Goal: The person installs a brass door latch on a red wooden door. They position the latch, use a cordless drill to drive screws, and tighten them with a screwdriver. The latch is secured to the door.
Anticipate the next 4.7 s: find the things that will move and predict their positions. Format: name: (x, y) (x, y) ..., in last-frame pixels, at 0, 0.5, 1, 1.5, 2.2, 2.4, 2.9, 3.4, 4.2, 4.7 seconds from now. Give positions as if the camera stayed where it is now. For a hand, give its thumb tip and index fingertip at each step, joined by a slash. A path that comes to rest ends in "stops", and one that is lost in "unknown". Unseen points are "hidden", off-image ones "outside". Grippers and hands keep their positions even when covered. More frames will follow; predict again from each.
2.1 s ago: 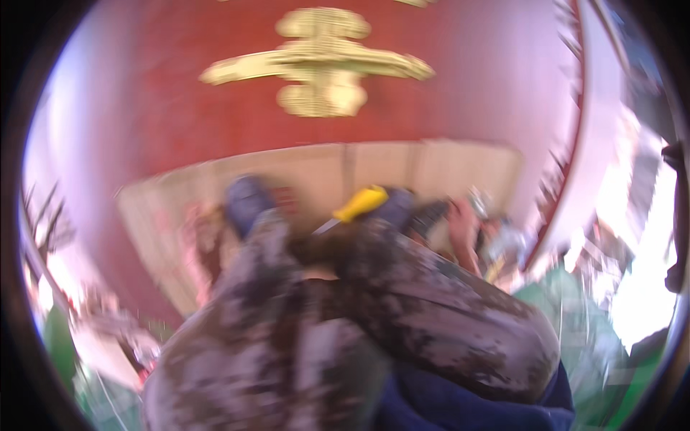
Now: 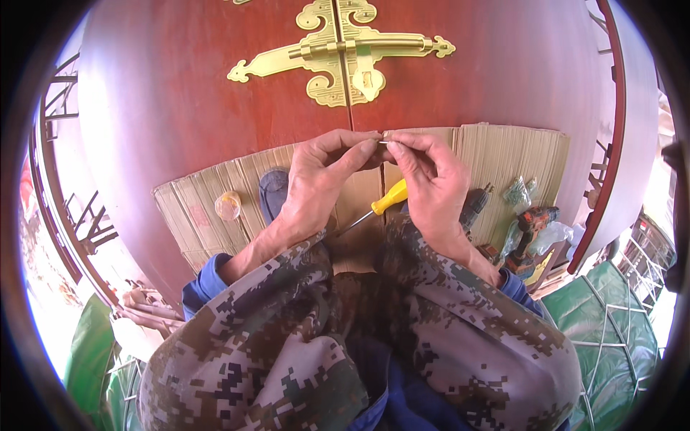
small clear plastic cup: (227, 205) (227, 205) (227, 205) (227, 205) (318, 155) (323, 159) (328, 167) (326, 165) (331, 160) (325, 159)
small metal screw: (384, 142) (385, 149) (377, 158) (382, 159) (341, 160) (342, 162) (341, 171) (347, 166) (344, 163) (350, 160)
left hand: (366, 144)/(379, 139) (380, 159)/(378, 148) (373, 168)/(379, 154) (241, 196)/(212, 183) (321, 174)/(314, 120) (324, 174)/(320, 121) stops
right hand: (396, 146)/(393, 139) (399, 151)/(379, 157) (393, 153)/(375, 155) (396, 159)/(385, 153) (356, 169)/(351, 157) (358, 172)/(353, 161) (360, 176)/(354, 166) (356, 159)/(357, 166) (358, 161)/(358, 156) (363, 164)/(364, 157)

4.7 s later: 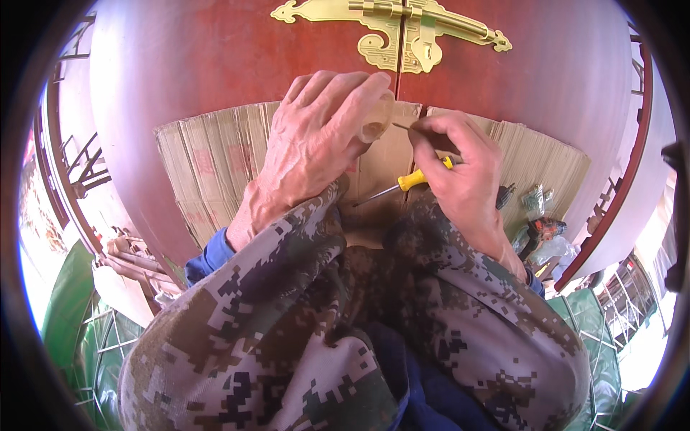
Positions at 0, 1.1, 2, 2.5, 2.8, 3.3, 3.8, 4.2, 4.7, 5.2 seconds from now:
small clear plastic cup: (377, 119) hidden (247, 142) stops
small metal screw: (401, 126) (377, 116) (384, 68) (413, 65) (398, 63) (399, 61) (396, 71) (394, 72) hidden hidden
orange cordless drill with screwdriver bit: (503, 196) (503, 196) (479, 209) (535, 187) (509, 170) (503, 156) (450, 146) (458, 139) (456, 133) (448, 138)
left hand: (371, 131)/(389, 78) (352, 130)/(354, 107) (383, 79)/(400, 83) (400, 56)/(424, 63) (385, 52)/(415, 56) (388, 59)/(414, 62) (391, 70)/(411, 75) (391, 72)/(412, 78) stops
right hand: (413, 134)/(417, 127) (397, 121)/(378, 123) (461, 234)/(491, 217) (511, 214)/(519, 181) (473, 208)/(472, 188) (463, 193)/(466, 192) (434, 179)/(442, 137) (430, 161)/(437, 126) (440, 157)/(447, 120) (438, 157)/(447, 116)

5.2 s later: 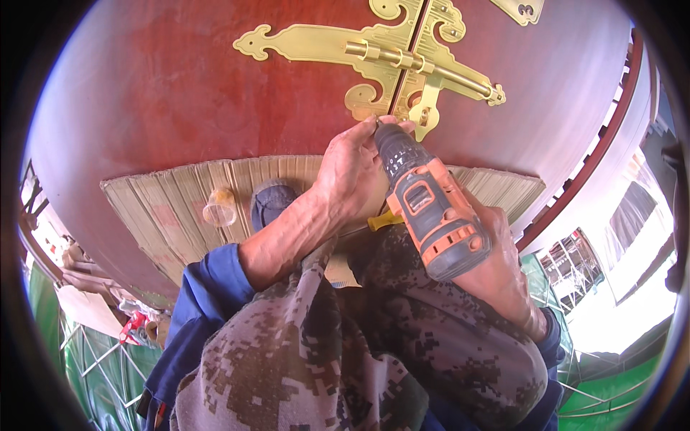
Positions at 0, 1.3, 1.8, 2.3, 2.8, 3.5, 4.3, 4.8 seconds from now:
orange cordless drill with screwdriver bit: (429, 207) (423, 142) (412, 137) (406, 133) (400, 130) (401, 131) (469, 261) (463, 267)
left hand: (371, 119)/(393, 122) (455, 256)/(467, 222) (454, 245)/(465, 220) (444, 238)/(459, 216) (448, 242)/(458, 216) (455, 261)/(460, 208) (354, 133)/(361, 116) (361, 115)/(361, 114)
right hand: (424, 241)/(435, 199) (419, 243)/(439, 217) (416, 239)/(433, 211) (416, 227)/(436, 207) (417, 228)/(436, 202) (423, 229)/(441, 189) (442, 279)/(448, 276) (429, 285)/(440, 280)

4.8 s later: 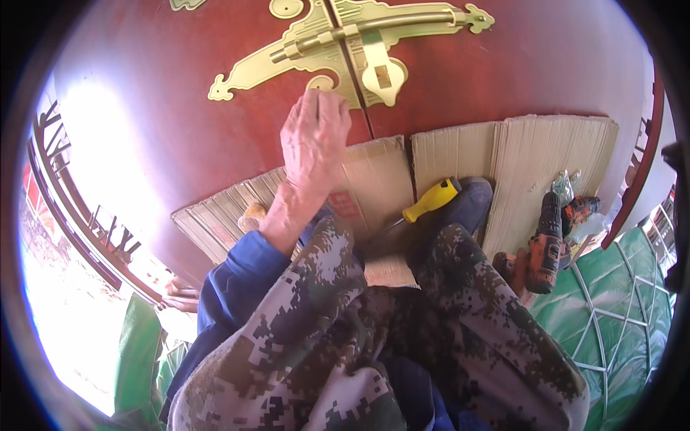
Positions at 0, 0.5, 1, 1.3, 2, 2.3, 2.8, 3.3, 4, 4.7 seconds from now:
orange cordless drill with screwdriver bit: (544, 253) (501, 243) stops
small plastic bag of screws: (562, 189) (562, 189) (562, 189) (562, 189) (545, 181) (541, 191) stops
left hand: (339, 109)/(337, 109) (313, 101)/(314, 92) (349, 181)/(355, 170) (344, 176)/(351, 166) (354, 172)/(361, 159) (352, 172)/(359, 160) (354, 175)/(359, 165) (289, 190)/(290, 180) (364, 179)/(366, 168) (332, 170)/(338, 162)
right hand: (510, 281)/(523, 273) (473, 248)/(496, 238) (542, 213)/(545, 210) (556, 182)/(560, 180) (547, 198)/(546, 194) (552, 185)/(555, 181) (557, 166)/(558, 164) (525, 173)/(527, 170) (527, 169)/(529, 167) (568, 234)/(568, 228)

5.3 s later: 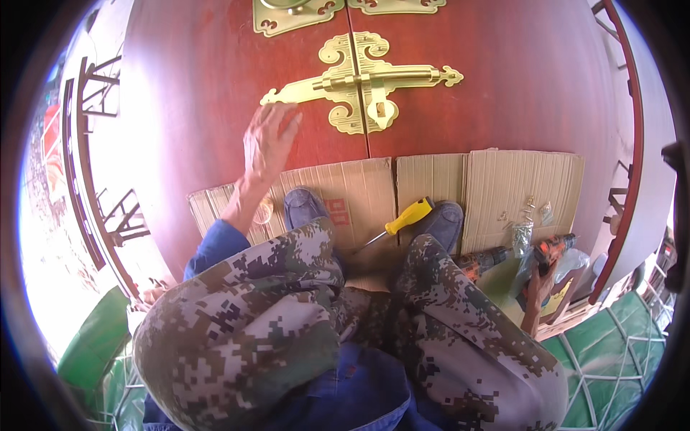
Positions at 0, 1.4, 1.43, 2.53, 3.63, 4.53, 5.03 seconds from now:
orange cordless drill with twist bit: (550, 253) (510, 207) (506, 206) (498, 204) (505, 197) (501, 194) (538, 204)
left hand: (302, 119)/(298, 107) (329, 66)/(329, 33) (328, 64)/(329, 32) (327, 65)/(328, 34) (325, 65)/(328, 34) (328, 66)/(330, 35) (330, 63)/(333, 33)
right hand: (538, 265)/(558, 256) (477, 240)/(486, 215) (475, 240)/(482, 215) (468, 229)/(477, 207) (472, 228)/(477, 214) (471, 222)/(472, 216) (511, 228)/(528, 213)

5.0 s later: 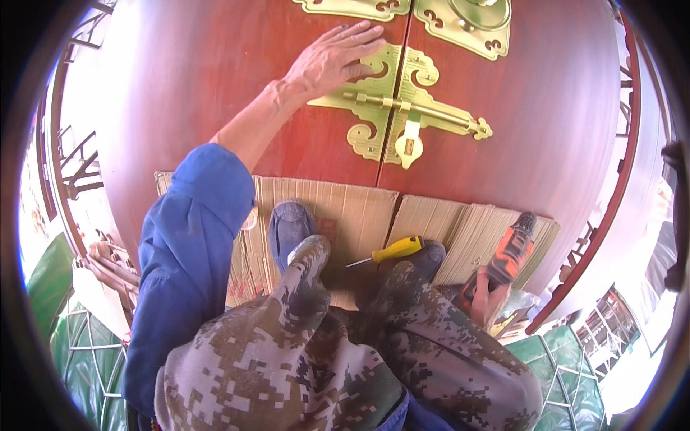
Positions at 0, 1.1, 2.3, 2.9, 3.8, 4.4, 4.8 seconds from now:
orange cordless drill with twist bit: (510, 255) (495, 242) stops
right hand: (481, 267)/(498, 257) (364, 190)/(382, 162) (356, 192)/(380, 152) stops

